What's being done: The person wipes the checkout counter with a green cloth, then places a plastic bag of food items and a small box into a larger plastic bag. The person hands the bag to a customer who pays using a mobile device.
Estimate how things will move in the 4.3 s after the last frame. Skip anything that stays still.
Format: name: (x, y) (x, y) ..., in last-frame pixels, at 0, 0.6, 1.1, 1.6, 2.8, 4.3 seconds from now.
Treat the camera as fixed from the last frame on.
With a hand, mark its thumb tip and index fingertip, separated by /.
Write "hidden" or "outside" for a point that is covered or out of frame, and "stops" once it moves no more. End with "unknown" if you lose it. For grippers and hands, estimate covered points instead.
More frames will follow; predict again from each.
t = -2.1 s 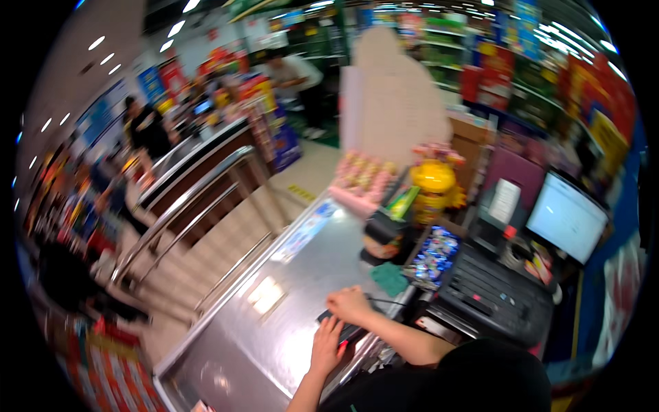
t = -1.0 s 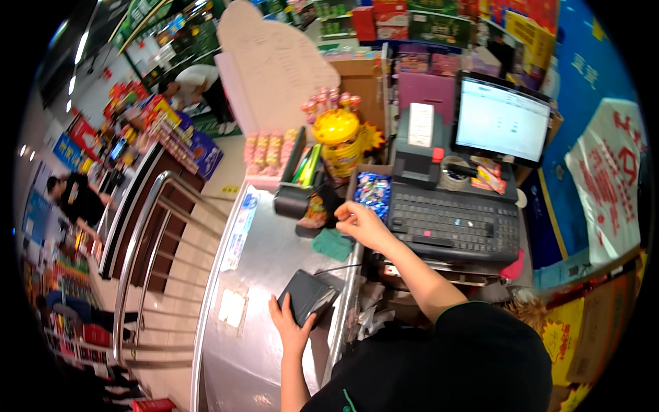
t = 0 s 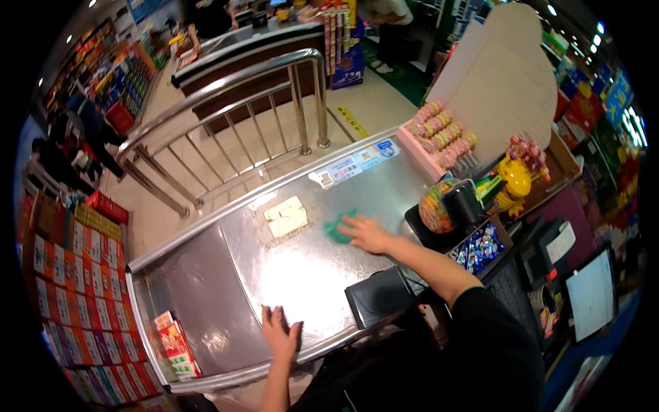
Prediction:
green cloth: (341, 228) (301, 289) (285, 307) (302, 244) (409, 377) (413, 173)
left hand: (298, 325)/(277, 309) (318, 326)/(296, 309) (299, 320)/(271, 303) (277, 315)/(262, 299) (247, 312)/(239, 303) (235, 312)/(223, 303)
right hand: (352, 245)/(338, 229) (321, 289)/(298, 294) (299, 302)/(287, 315) (306, 261)/(295, 241) (405, 373)/(406, 371) (405, 182)/(412, 170)

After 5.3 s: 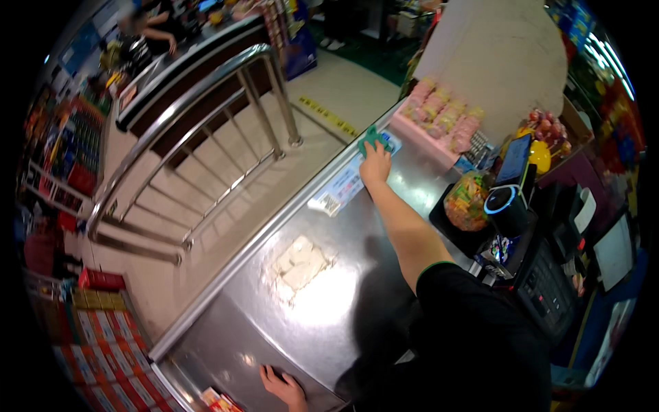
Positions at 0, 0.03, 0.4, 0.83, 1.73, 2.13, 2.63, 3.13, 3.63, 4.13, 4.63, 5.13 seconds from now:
green cloth: (373, 142) (369, 146) (265, 242) (213, 310) (197, 335) (225, 361) (194, 336) (273, 388) (277, 394) (289, 397) (259, 403) (304, 391)
left hand: (283, 374)/(267, 367) (283, 374)/(267, 367) (292, 371)/(276, 364) (280, 371)/(261, 367) (253, 396)/(240, 390) (253, 396)/(238, 390) (252, 397)/(238, 393) (254, 390)/(238, 386) (257, 378)/(247, 372) (252, 376)/(243, 372) outside outside
right hand: (368, 160)/(366, 143) (362, 165)/(360, 148) (276, 263)/(261, 249) (231, 322)/(214, 317) (209, 342)/(203, 340) (233, 363)/(226, 362) (202, 352)/(194, 351) (284, 396)/(281, 399) (288, 401)/(285, 403) (298, 403)/(287, 406) outside (317, 400)/(317, 404)

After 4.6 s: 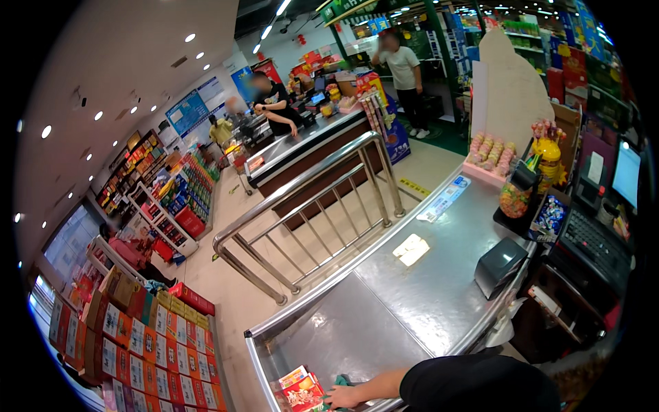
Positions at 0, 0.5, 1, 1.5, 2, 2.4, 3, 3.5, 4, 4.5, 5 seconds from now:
green cloth: (339, 392) (395, 368) (481, 344) (490, 334) (518, 352) (483, 360) (397, 365) (423, 353) (417, 354) (421, 325) (417, 327)
left hand: (321, 411)/(314, 409) (330, 400)/(323, 400) (350, 403)/(344, 405) (348, 402)/(341, 406) (353, 403)/(348, 407) (351, 399)/(344, 399) (410, 360)/(414, 353) (411, 374)/(412, 367) (410, 379)/(414, 372) (386, 356)/(386, 353) (410, 347)/(398, 344)
right hand: (341, 405)/(329, 404) (404, 381)/(402, 386) (485, 339)/(474, 350) (496, 317)/(485, 316) (522, 343)/(515, 339) (512, 365)/(510, 358) (414, 376)/(389, 353) (433, 336)/(420, 340) (421, 335)/(412, 330) (438, 307)/(434, 303) (434, 310)/(435, 301)

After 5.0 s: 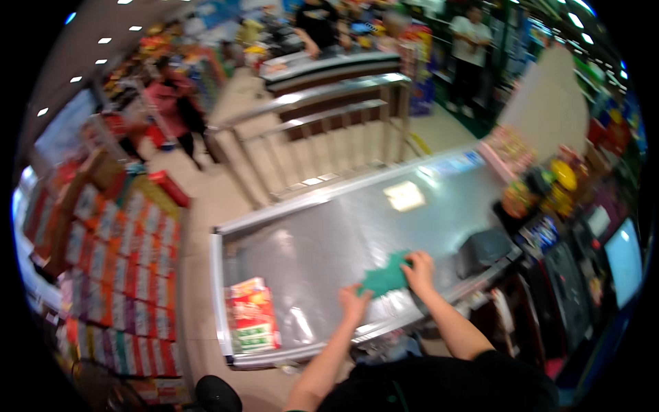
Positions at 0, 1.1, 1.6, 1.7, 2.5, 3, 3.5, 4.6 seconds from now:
green cloth: (385, 276) (400, 268) (381, 280) (386, 274) (366, 186) (377, 240) (377, 263) (375, 249)
left hand: (371, 294)/(360, 286) (388, 266)/(381, 264) (384, 267)/(384, 261) (383, 280)/(383, 273) (265, 179)/(264, 179) (310, 288)/(315, 284) (331, 325)/(321, 318) (299, 240)/(296, 241)
right hand: (407, 267)/(412, 258) (411, 260)/(410, 245) (380, 248)/(383, 246) (388, 232)/(390, 230) (431, 118)/(430, 120) (448, 257)/(449, 251) (442, 302)/(443, 297) (437, 214)/(439, 216)

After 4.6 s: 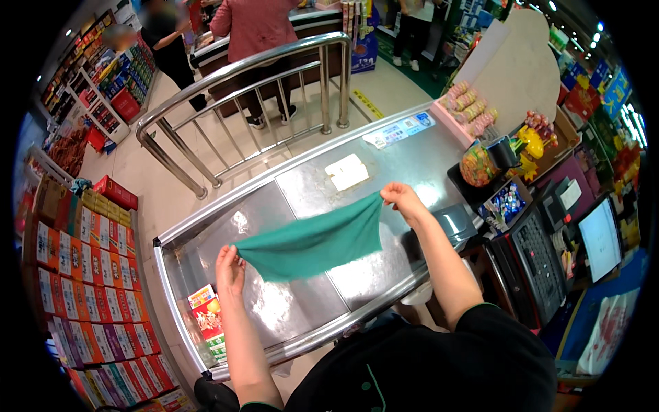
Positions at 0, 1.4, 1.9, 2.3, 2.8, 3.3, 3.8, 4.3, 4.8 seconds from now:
green cloth: (314, 244) (313, 241) (312, 237) (288, 242) (285, 247) (318, 238) (298, 251) (236, 241) (223, 271)
left hand: (232, 247)/(229, 248) (245, 256)/(246, 260) (327, 259)/(314, 237) (293, 259)/(277, 252) (268, 261)/(257, 266) (275, 272)/(271, 271) (257, 321)/(252, 318) (247, 342)/(244, 340) (248, 344)/(244, 341)
right hand: (380, 193)/(382, 195) (376, 209)/(381, 208) (370, 227)/(380, 223) (320, 224)/(323, 217) (312, 237)/(320, 222) (335, 225)/(340, 214) (314, 275)/(296, 260) (245, 261)/(235, 248) (238, 290)/(224, 279)

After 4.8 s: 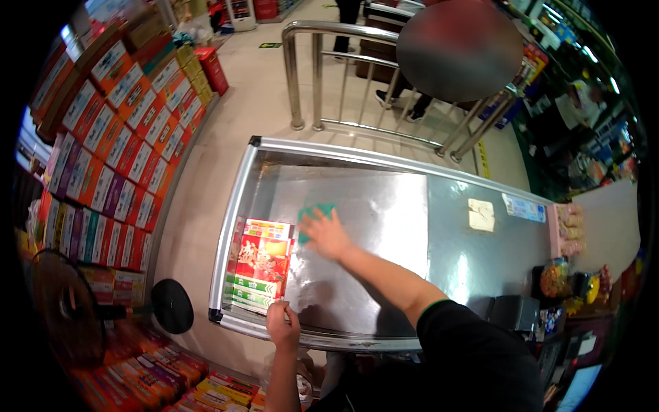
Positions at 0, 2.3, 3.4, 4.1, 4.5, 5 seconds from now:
green cloth: (316, 221) (516, 305) (536, 317) (536, 317) (536, 317) (517, 303)
left hand: (287, 309)/(286, 305) (503, 330)/(521, 307) (507, 328)/(528, 292) (475, 276)/(478, 252) (440, 274)/(453, 254) (444, 273)/(454, 254)
right hand: (308, 247)/(301, 226) (508, 318)/(508, 303) (509, 293)/(512, 285) (511, 296)/(517, 288) (530, 319)/(532, 315) (516, 303)/(516, 307)

